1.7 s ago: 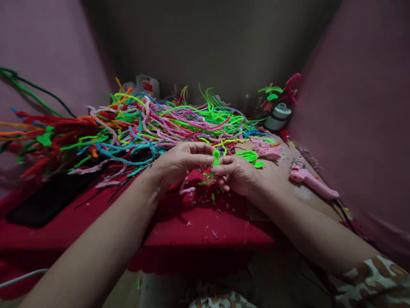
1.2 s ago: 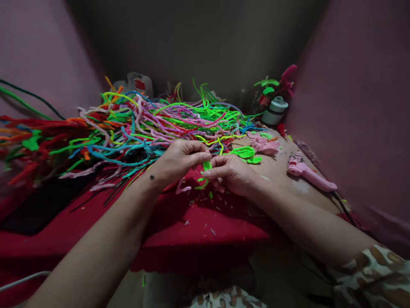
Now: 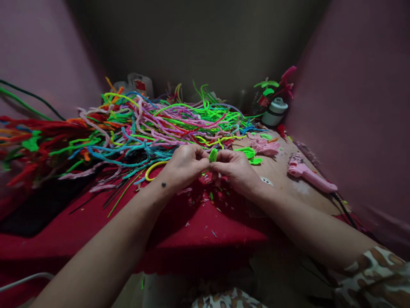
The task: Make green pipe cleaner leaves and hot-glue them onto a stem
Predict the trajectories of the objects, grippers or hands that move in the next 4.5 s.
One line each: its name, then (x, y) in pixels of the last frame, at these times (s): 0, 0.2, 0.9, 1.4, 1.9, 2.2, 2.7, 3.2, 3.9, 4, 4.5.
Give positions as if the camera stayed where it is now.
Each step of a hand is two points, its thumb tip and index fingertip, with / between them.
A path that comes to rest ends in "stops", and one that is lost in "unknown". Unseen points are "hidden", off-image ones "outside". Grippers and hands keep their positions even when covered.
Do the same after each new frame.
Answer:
green pipe cleaner leaf: (213, 156) (210, 157) (212, 159) (209, 158) (213, 150) (217, 147) (219, 146) (222, 142) (216, 142) (215, 142) (213, 146)
left hand: (207, 164)/(209, 167) (207, 165)/(206, 170) (208, 167)/(206, 169) (213, 159)/(212, 160) (212, 149)/(211, 155) (208, 159)/(205, 166) (215, 159)/(209, 165) (187, 157)/(184, 156) (217, 155)/(214, 150) (217, 155)/(214, 150) (217, 154)/(211, 157)
right hand: (209, 166)/(214, 168) (209, 163)/(213, 164) (206, 168)/(209, 167) (208, 172)/(207, 170) (208, 160)/(215, 168) (211, 155)/(215, 165) (211, 155)/(214, 163) (216, 149)/(218, 154) (216, 151)/(217, 159) (215, 151)/(217, 160) (214, 154)/(216, 166)

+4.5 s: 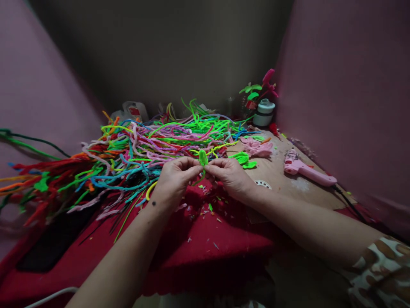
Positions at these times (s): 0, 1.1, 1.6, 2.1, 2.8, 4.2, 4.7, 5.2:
green pipe cleaner leaf: (203, 160) (198, 166) (202, 166) (210, 156) (220, 155) (216, 159) (212, 162) (216, 160)
left hand: (207, 167)/(203, 170) (204, 170)/(201, 173) (205, 167)/(205, 171) (210, 175)/(205, 176) (210, 177)/(205, 181) (209, 171)/(205, 167) (205, 171)/(206, 169) (205, 174)/(209, 169)
right hand: (205, 167)/(209, 178) (199, 177)/(206, 185) (203, 181)/(210, 187) (206, 164)/(213, 171) (209, 158)/(217, 162) (208, 164)/(213, 165) (205, 168)/(206, 170) (207, 166)/(215, 170)

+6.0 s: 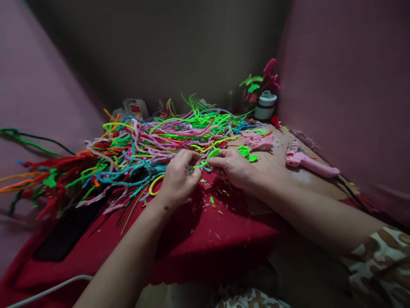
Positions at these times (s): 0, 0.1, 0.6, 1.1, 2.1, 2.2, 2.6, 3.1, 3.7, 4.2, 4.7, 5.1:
green pipe cleaner leaf: (213, 154) (213, 153) (213, 156) (207, 160) (225, 141) (236, 147) (236, 151) stops
short pink pipe cleaner: (188, 200) (188, 200) (188, 200) (188, 200) (188, 200) (188, 200) (188, 200) (188, 200) (177, 217) hidden hidden hidden
left hand: (202, 167)/(203, 162) (205, 169)/(208, 162) (206, 169)/(206, 170) (207, 169)/(204, 175) (221, 146)/(219, 149) (229, 147)/(227, 151) (235, 148)/(233, 149) (181, 168)/(184, 168) (188, 184)/(198, 184) (147, 130)/(154, 126) (155, 142)/(157, 142) (158, 153)/(157, 140)
right hand: (207, 162)/(214, 166) (207, 161)/(211, 165) (208, 161)/(209, 165) (207, 155)/(213, 168) (200, 178)/(208, 189) (199, 183)/(207, 192) (201, 184)/(211, 192) (198, 201)/(179, 194) (187, 243)/(181, 245) (213, 150)/(211, 154) (198, 169)/(202, 175) (195, 185)/(195, 191)

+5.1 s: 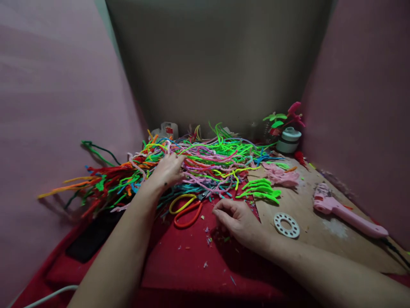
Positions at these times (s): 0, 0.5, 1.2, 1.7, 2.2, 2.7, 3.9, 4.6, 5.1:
long green pipe cleaner: hidden hidden hidden (202, 146) (208, 140) (210, 146) (209, 142) (210, 158) (209, 156)
left hand: (184, 173)/(185, 161) (201, 170)/(199, 161) (199, 176)/(196, 168) (199, 175)/(198, 162) (197, 176)/(199, 169) (197, 176)/(197, 171) (192, 180)/(196, 182) (176, 177)/(180, 176) (177, 177)/(181, 171)
right hand: (216, 212)/(215, 219) (214, 198)/(211, 205) (204, 155)/(203, 157) (204, 150)/(204, 151) (207, 152)/(204, 151) (203, 158)/(203, 160) (206, 156)/(202, 155) (197, 177)/(195, 178) (204, 169)/(195, 169)

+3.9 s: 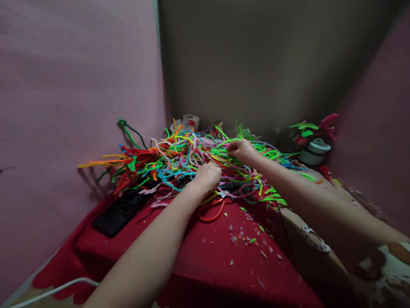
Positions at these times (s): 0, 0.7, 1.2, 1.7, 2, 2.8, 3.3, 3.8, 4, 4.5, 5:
long green pipe cleaner: (236, 140) (237, 156) (235, 153) (219, 168) (212, 163) (178, 120) (241, 150) (246, 160) (246, 169) (246, 169) (252, 174)
left hand: (216, 175)/(217, 177) (200, 169)/(203, 169) (200, 170)/(204, 164) (196, 152)/(197, 150) (182, 143)/(181, 136) (123, 120)/(113, 114) (202, 139)/(199, 137) (217, 148)/(213, 143) (236, 164)/(234, 155) (220, 155)/(217, 152) (250, 172)/(250, 172)
right hand: (231, 153)/(226, 152) (222, 173)/(219, 173) (229, 165)/(219, 164) (220, 172)/(221, 172) (225, 172)/(222, 171) (223, 174)/(221, 173) (251, 143)/(245, 143) (254, 162)/(254, 163) (252, 167)/(252, 167) (255, 170)/(256, 168) (253, 175)/(252, 175)

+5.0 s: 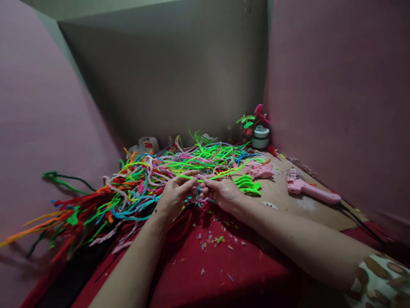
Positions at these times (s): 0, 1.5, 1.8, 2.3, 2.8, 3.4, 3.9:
long green pipe cleaner: (202, 181) (187, 181) (195, 178) (196, 176) (191, 174) (197, 180) (190, 175)
left hand: (198, 180)/(201, 179) (151, 172)/(145, 174) (161, 166)/(161, 166) (179, 172)/(178, 173) (183, 173)/(182, 174) (202, 181)/(201, 184) (200, 178)/(200, 183)
right hand: (203, 181)/(203, 181) (215, 170)/(212, 167) (217, 168)/(215, 164) (213, 165)/(214, 169) (210, 167)/(209, 164) (204, 179)/(202, 179) (200, 194)/(200, 201)

